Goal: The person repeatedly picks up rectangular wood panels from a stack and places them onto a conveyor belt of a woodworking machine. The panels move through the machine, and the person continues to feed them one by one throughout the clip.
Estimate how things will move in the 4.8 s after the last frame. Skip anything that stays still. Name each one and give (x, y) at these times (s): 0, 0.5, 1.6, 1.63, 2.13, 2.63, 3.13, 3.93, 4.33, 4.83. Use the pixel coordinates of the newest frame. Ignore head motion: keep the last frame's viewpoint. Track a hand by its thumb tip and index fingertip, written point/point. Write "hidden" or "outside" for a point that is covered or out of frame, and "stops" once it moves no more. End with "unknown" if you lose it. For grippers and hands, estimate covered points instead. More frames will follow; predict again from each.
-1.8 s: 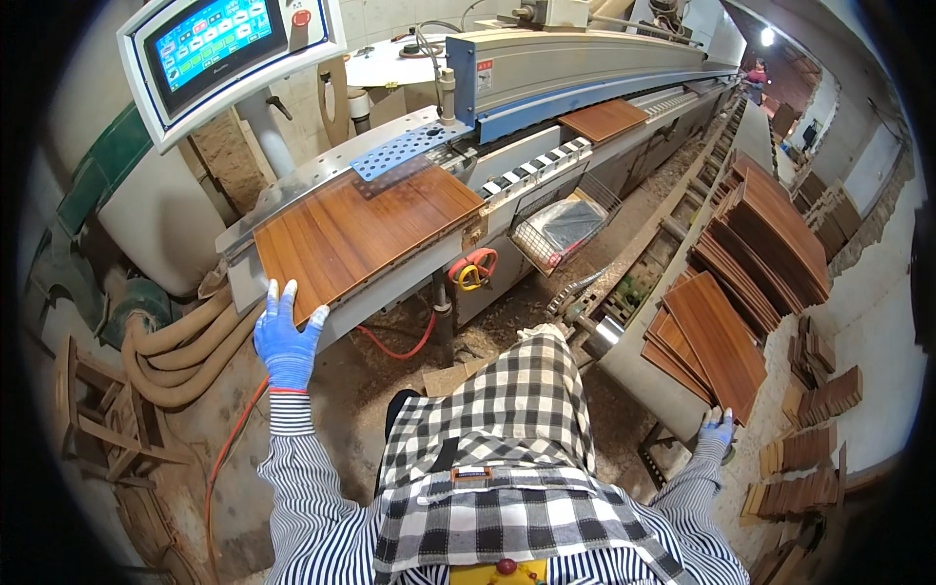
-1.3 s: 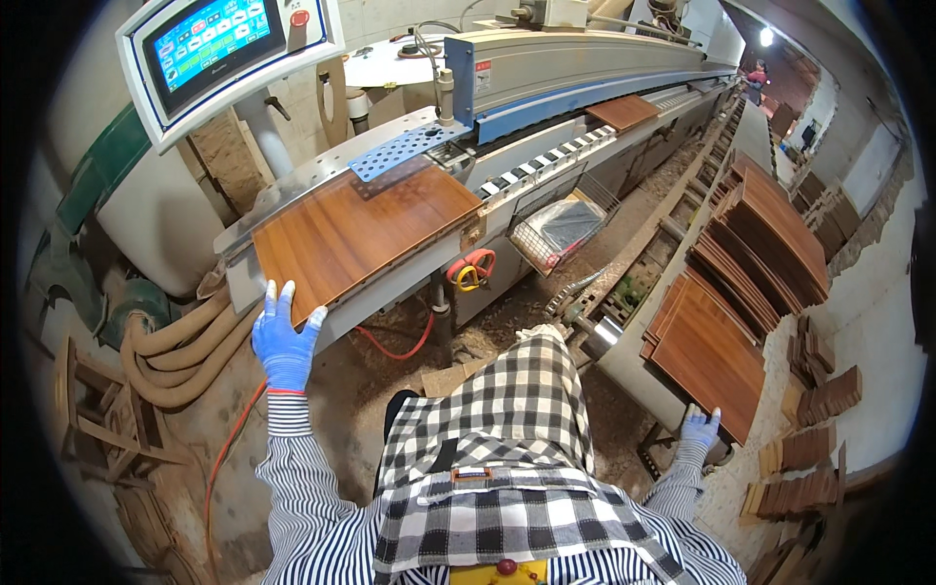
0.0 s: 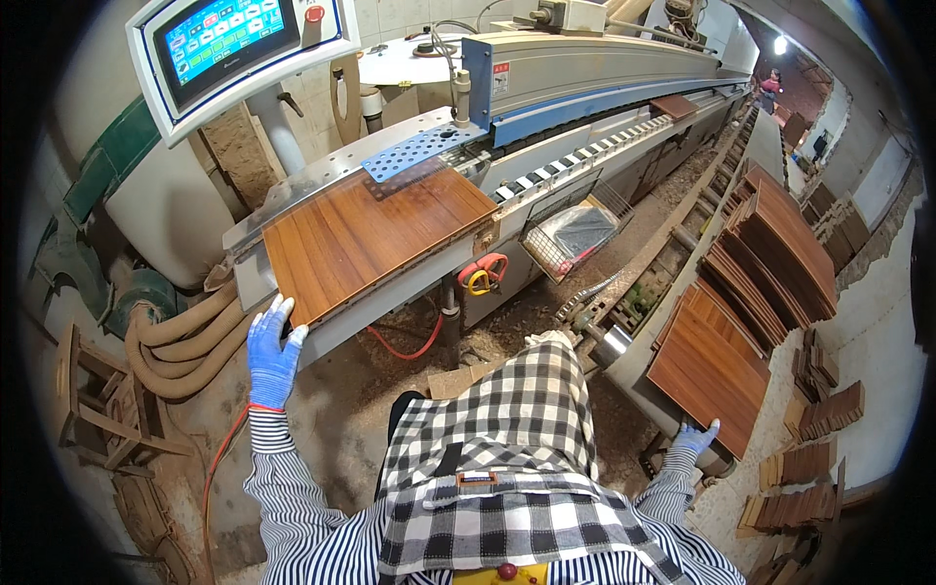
brown wood panel: (374, 233) (416, 213) (670, 119) stops
brown wood panel: (709, 371) (710, 372) (481, 286) (460, 284) (378, 240) (393, 227) (387, 229) (378, 232) (373, 232) (385, 226)
left hand: (302, 329)/(288, 302) (353, 296)/(336, 266) (425, 401)/(392, 346) (415, 399)/(380, 347) (327, 316)/(302, 290) (307, 301)/(281, 275) unknown
right hand: (721, 420)/(703, 419) (727, 425)/(713, 418) (549, 332)/(536, 330) (532, 330)/(520, 328) (607, 336)/(607, 333) (739, 428)/(742, 432) (724, 432)/(725, 434) (714, 423)/(700, 416) stops

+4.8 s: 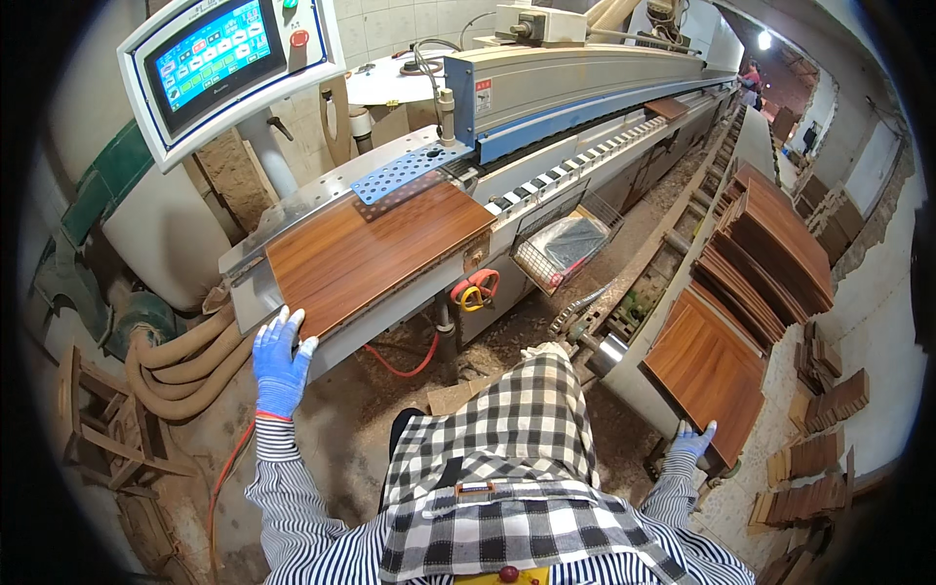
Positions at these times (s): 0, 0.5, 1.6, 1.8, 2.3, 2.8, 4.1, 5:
brown wood panel: (374, 249) (426, 220) (657, 109) stops
brown wood panel: (706, 373) (705, 371) (381, 298) (368, 278) (413, 252) (416, 252) (363, 256) (406, 232)
left hand: (313, 342)/(297, 314) (378, 295)/(362, 266) (341, 391)/(312, 360) (328, 358)/(302, 334) (310, 320)/(281, 297) (309, 318)/(280, 296) (304, 347)/(290, 321) (355, 313)/(339, 285)
right hand: (718, 422)/(699, 421) (719, 422)/(699, 420) (471, 322)/(454, 319) (554, 331)/(531, 316) (733, 425)/(738, 423) (718, 429)/(720, 428) (709, 417)/(696, 420) (713, 422)/(693, 421)

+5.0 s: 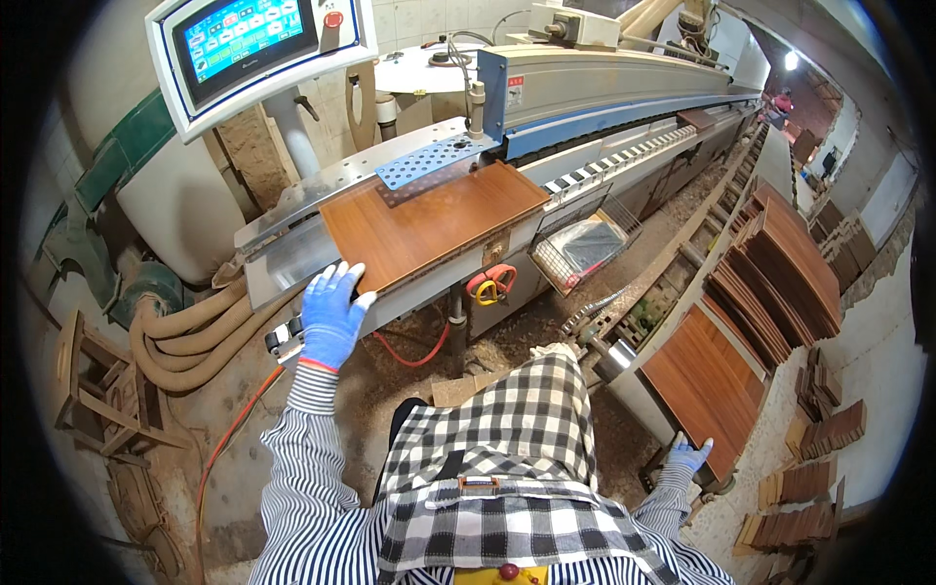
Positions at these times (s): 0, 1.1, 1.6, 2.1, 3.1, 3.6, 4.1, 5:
brown wood panel: (431, 219) (681, 135) stops
brown wood panel: (705, 386) (430, 298) (374, 254) (399, 243) (392, 244) (387, 245) (383, 246) (442, 214)
brown wood panel: hidden (710, 372) (710, 372) (712, 371) (703, 359) (705, 361) (702, 392) (702, 396)
left hand: (369, 296)/(356, 267) (398, 405)/(365, 358) (339, 321)/(312, 292) (333, 311)/(298, 284) (336, 312)/(299, 286) (338, 312)/(301, 286) (327, 315)/(298, 288) (387, 284)/(371, 256)
right hand: (712, 437)/(692, 435) (510, 328)/(501, 333) (636, 361)/(639, 361) (736, 441)/(739, 442) (705, 439)/(701, 437) (704, 438)/(700, 438) (706, 449)/(699, 444) (708, 448)/(696, 445)

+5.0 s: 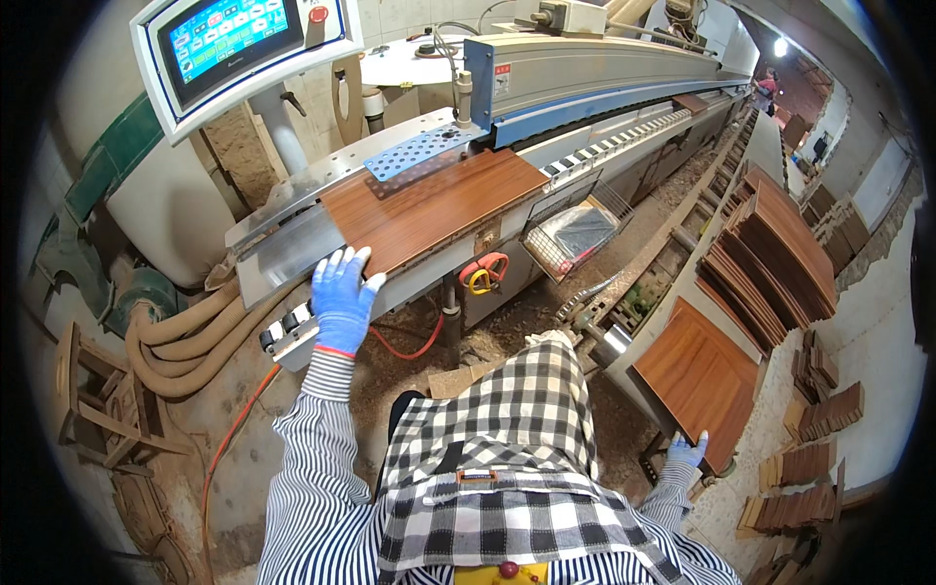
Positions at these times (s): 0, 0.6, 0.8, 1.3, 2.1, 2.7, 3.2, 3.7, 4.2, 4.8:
brown wood panel: (433, 203) (649, 125) stops
brown wood panel: (699, 380) (602, 323) (488, 301) (371, 252) (377, 235) (376, 233) (372, 236) (377, 237) (404, 221) (471, 188)
brown wood panel: (731, 392) (731, 392) (731, 392) (731, 392) (701, 360) (696, 388) (691, 389) (691, 389) (690, 388) (686, 372)
left hand: (379, 277)/(363, 249) (413, 346)/(393, 301) (418, 406)/(387, 348) (332, 335)/(302, 304) (328, 311)/(288, 283) (329, 308)/(291, 282) (304, 326)/(287, 300) (307, 323)/(294, 296) (339, 304)/(321, 272) (418, 270)/(399, 235)
right hand: (708, 432)/(695, 429) (656, 384)/(652, 370) (571, 339)/(563, 329) (576, 319)/(566, 304) (732, 420)/(732, 423) (709, 438)/(701, 429) (695, 428)/(681, 425) (699, 431)/(681, 426) (700, 431)/(684, 427) (698, 422)/(691, 420)

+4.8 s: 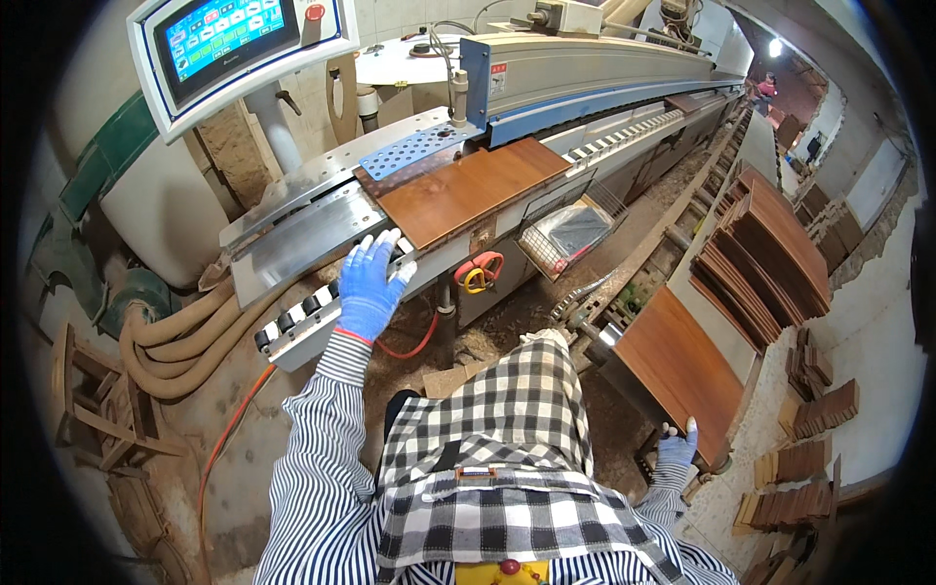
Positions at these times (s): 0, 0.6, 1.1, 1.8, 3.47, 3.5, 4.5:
brown wood panel: (465, 187) (536, 156) (536, 156) hidden hidden hidden hidden
brown wood panel: (682, 369) (423, 285) (354, 240) (348, 229) (338, 232) (339, 232) (364, 231)
left hand: (411, 270)/(392, 234) (393, 402)/(357, 353) (311, 321)/(280, 295) (249, 321)/(220, 292) (233, 329)/(206, 300) (233, 328)/(207, 299) (272, 319)/(240, 292)
right hand: (693, 418)/(687, 416) (500, 307)/(490, 314) (562, 307)/(543, 297) (553, 365)/(548, 373) (552, 358)/(548, 370) (552, 358)/(548, 370) (635, 348)/(634, 336)

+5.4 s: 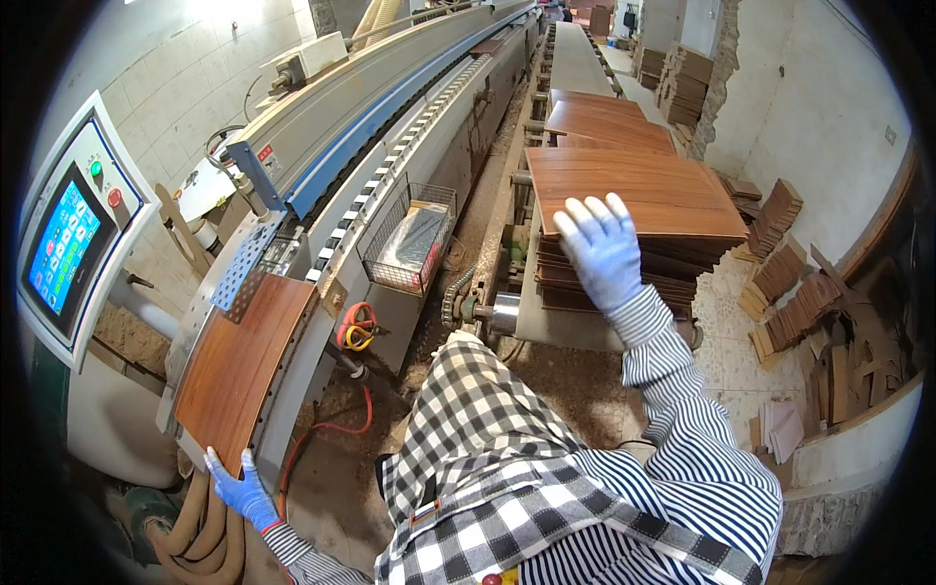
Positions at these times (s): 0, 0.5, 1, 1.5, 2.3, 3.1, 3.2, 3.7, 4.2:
brown wood panel: (241, 363) (231, 376) (251, 329) (386, 128) stops
brown wood panel: (636, 192) (634, 192) (637, 198) (509, 246) (258, 368) (250, 353) (248, 353) (252, 357) (253, 360)
brown wood panel: hidden hidden hidden (619, 204) (619, 204) (641, 185) (636, 190) (639, 190) (620, 205)
left hand: (241, 454)/(206, 449) (246, 475)/(218, 460) (266, 416)/(236, 399) (287, 397)/(251, 374) (268, 464)/(230, 454) (252, 438)/(219, 430) (252, 439)/(218, 431) (262, 439)/(224, 433) (254, 456)/(224, 446)
right hand: (568, 242)/(567, 219) (664, 214)/(659, 218) (689, 226)/(687, 227) (570, 272)/(561, 261) (367, 357)/(354, 341) (574, 207)/(567, 189) (567, 222)/(564, 201) (668, 209)/(654, 213) (685, 225)/(666, 233)

